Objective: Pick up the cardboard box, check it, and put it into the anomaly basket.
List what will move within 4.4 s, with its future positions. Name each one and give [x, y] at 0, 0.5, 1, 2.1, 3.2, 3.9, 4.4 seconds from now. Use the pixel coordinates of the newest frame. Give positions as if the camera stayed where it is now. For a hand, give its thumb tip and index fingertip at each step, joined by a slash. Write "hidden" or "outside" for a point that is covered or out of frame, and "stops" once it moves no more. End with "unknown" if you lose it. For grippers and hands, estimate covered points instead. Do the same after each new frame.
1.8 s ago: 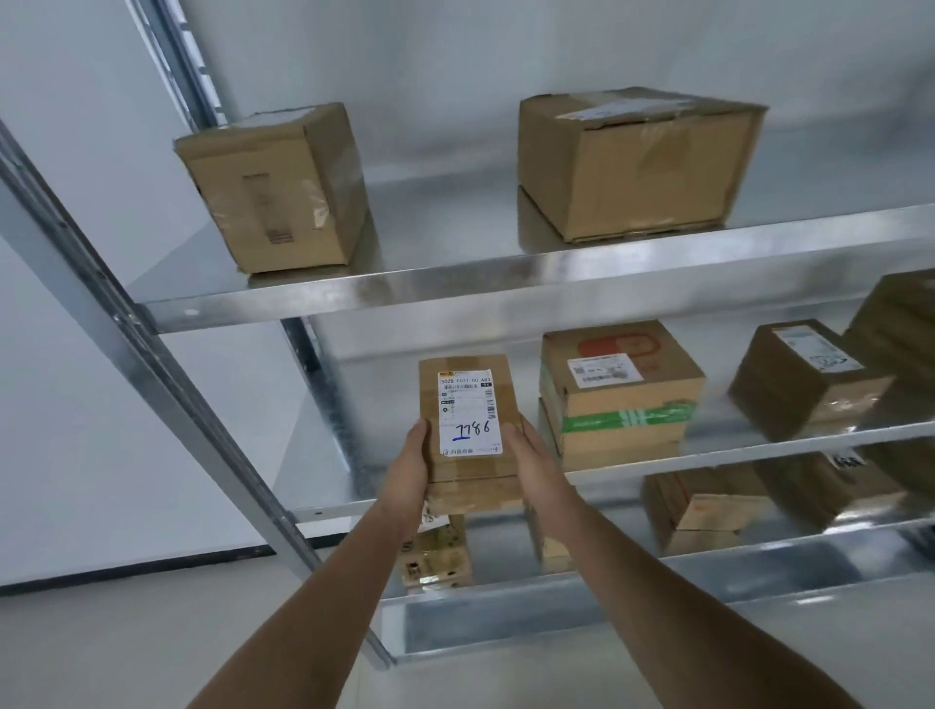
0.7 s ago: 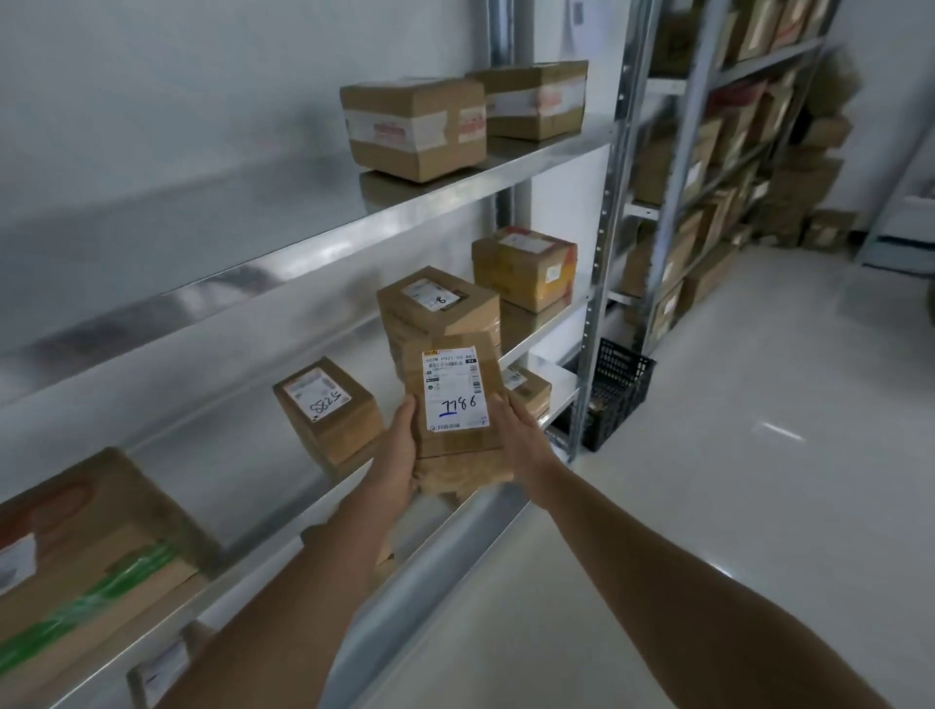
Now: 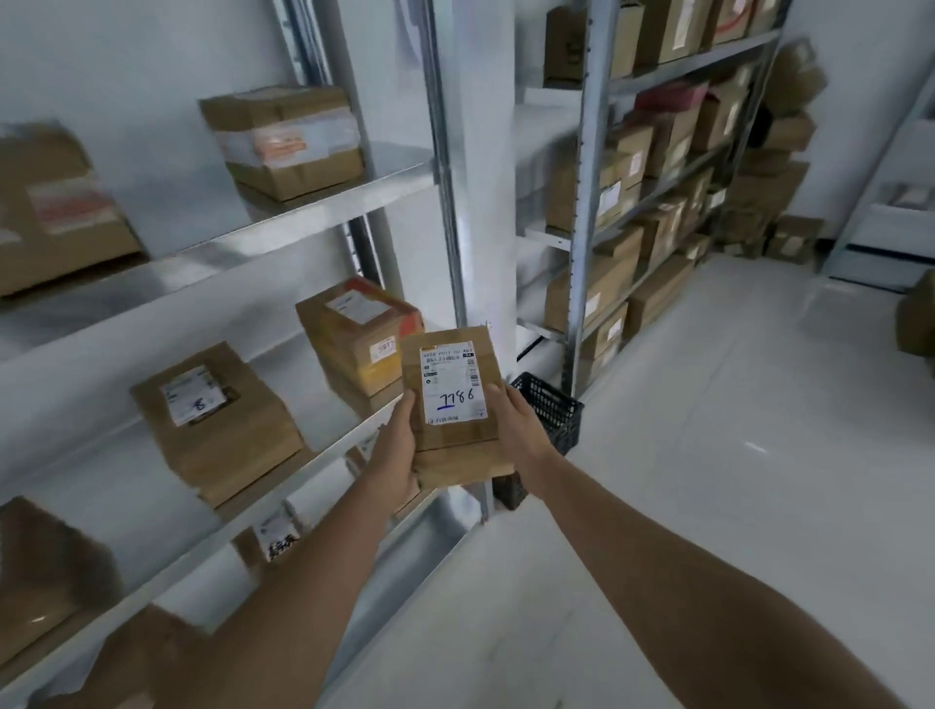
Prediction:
plain brown cardboard box with white label: [456, 402] [593, 281] [595, 224] [539, 316] [504, 425] [517, 400] [517, 400]
left hand: [409, 388]/[442, 404] [547, 288]/[569, 295] [555, 242]/[571, 244] [517, 336]/[524, 338] [483, 440]/[488, 439] [487, 371]/[476, 373] [524, 237]/[509, 242]
right hand: [489, 387]/[481, 387] [608, 278]/[593, 283] [601, 222]/[590, 229] [539, 316]/[531, 322] [504, 429]/[494, 426] [502, 351]/[497, 352] [542, 202]/[531, 210]

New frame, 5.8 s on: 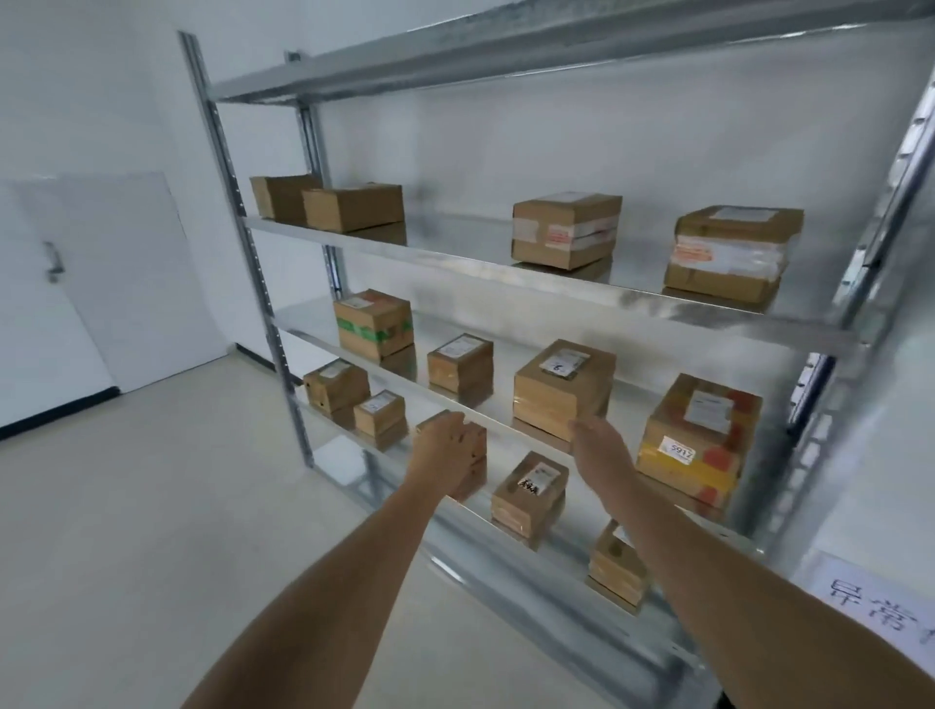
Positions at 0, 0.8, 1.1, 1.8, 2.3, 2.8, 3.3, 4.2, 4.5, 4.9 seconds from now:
left hand: [468, 432]/[467, 431] [311, 316]/[304, 315] [276, 306]/[271, 299] [271, 288]/[275, 285] [272, 294]/[281, 294] [271, 321]/[278, 323] [304, 367]/[312, 382] [299, 388]/[309, 384] stops
right hand: [578, 423]/[570, 430] [359, 301]/[359, 308] [324, 295]/[329, 299] [306, 283]/[316, 290] [292, 291]/[297, 299] [284, 317]/[287, 323] [323, 381]/[333, 393] [314, 392]/[326, 388] stops

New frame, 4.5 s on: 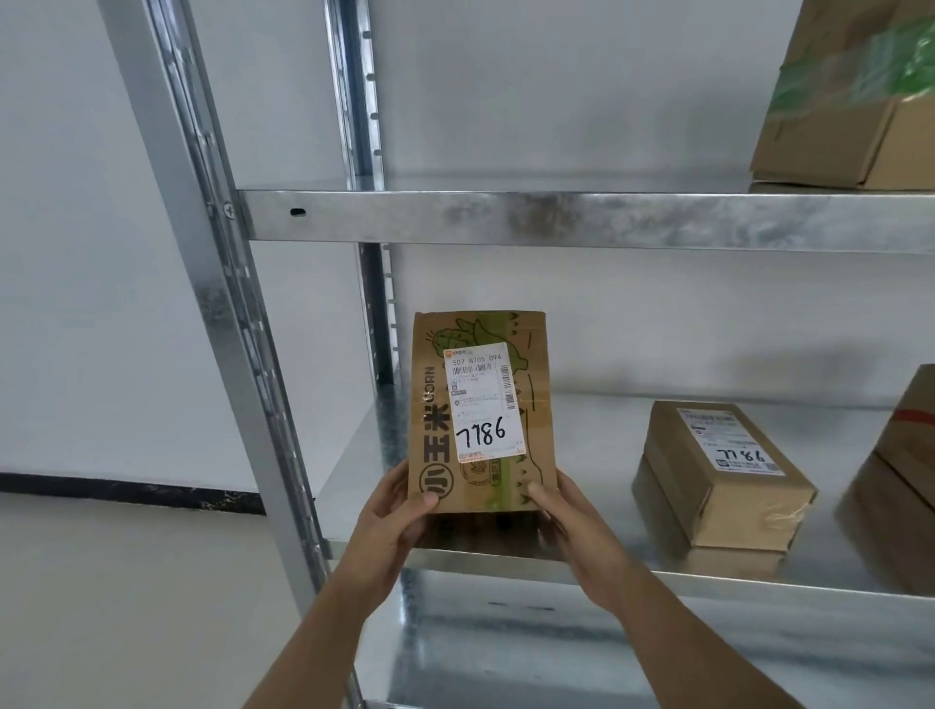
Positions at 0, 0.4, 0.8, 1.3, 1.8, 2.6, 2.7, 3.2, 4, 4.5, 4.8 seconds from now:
left hand: [439, 502]/[427, 463] [438, 495]/[427, 459] [435, 495]/[426, 458] [422, 493]/[424, 462] [427, 470]/[429, 448] [462, 491]/[447, 451] [462, 491]/[448, 451] [436, 481]/[439, 460] [440, 471]/[442, 446] [440, 482]/[436, 449] [440, 480]/[437, 451]
right hand: [522, 489]/[517, 464] [522, 489]/[519, 462] [521, 490]/[520, 462] [544, 463]/[532, 465] [536, 478]/[553, 444] [532, 485]/[539, 449] [531, 484]/[542, 449] [540, 468]/[542, 454] [532, 479]/[539, 443] stops

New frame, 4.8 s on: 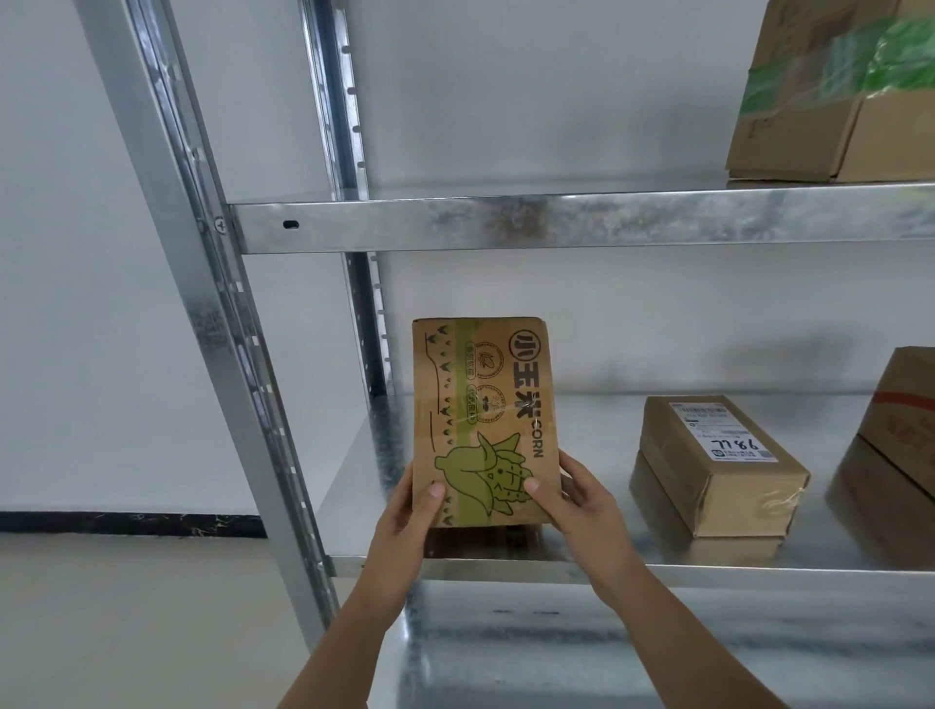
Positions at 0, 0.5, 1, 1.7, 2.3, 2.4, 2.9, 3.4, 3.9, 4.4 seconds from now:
cardboard box with green corn print: [485, 422] [490, 418] [498, 436] [499, 429] [501, 435] [502, 436] [515, 391] [507, 417] [507, 426] [508, 428]
left hand: [444, 487]/[438, 458] [436, 482]/[424, 474] [446, 479]/[462, 470] [465, 487]/[457, 451] [466, 491]/[431, 422] [467, 490]/[447, 419] [409, 411]/[449, 409] [433, 440]/[453, 445] [433, 449]/[450, 452] [435, 451]/[453, 452]
right hand: [529, 483]/[537, 448] [568, 461]/[561, 455] [540, 476]/[559, 457] [536, 477]/[538, 446] [531, 472]/[545, 429] [536, 460]/[541, 426] [597, 412]/[557, 420] [571, 437]/[544, 426] [571, 442]/[548, 431] [573, 444]/[548, 432]

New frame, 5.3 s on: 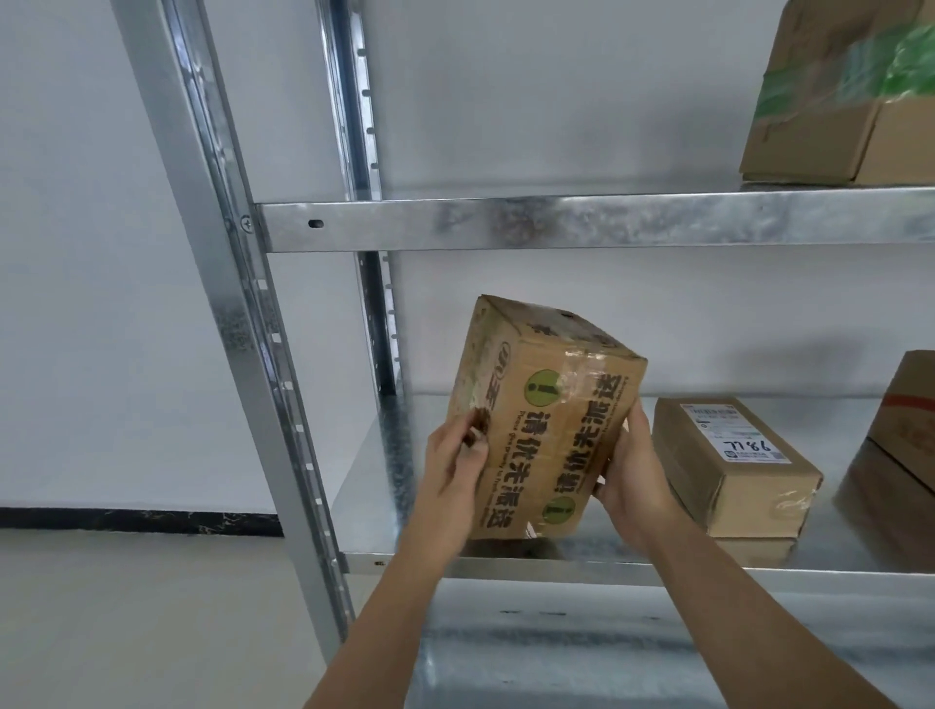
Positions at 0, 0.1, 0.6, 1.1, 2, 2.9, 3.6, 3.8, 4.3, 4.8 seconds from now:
cardboard box with green corn print: [544, 418] [542, 420] [506, 394] [508, 405] hidden hidden hidden hidden hidden hidden
left hand: [476, 438]/[483, 407] [483, 440]/[491, 412] [479, 432]/[457, 396] [441, 424]/[428, 390] unknown
right hand: [629, 395]/[575, 400] [631, 397]/[578, 401] [582, 398]/[555, 390] [527, 374]/[562, 387] unknown

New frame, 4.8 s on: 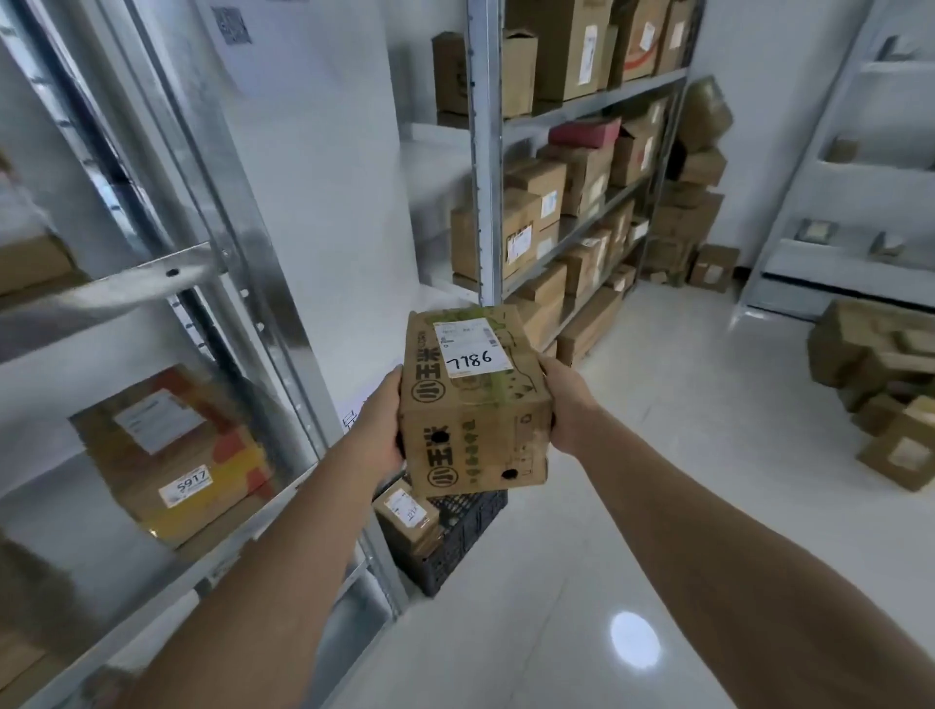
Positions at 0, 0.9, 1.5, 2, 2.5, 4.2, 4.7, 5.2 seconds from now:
cardboard box with green corn print: [473, 398] [450, 278] [457, 432] [455, 466] [449, 478] [474, 475] [474, 475] hidden
left hand: [419, 370]/[437, 387] [406, 335]/[422, 332] [426, 454]/[441, 452] [432, 487]/[433, 486] [441, 500]/[419, 496] [467, 286]/[486, 260] [414, 420]/[453, 393] unknown
right hand: [523, 359]/[508, 370] [452, 286]/[442, 304] [456, 427]/[451, 431] [453, 465]/[449, 464] [449, 476]/[444, 477] [518, 225]/[507, 245] [450, 316]/[432, 327] outside

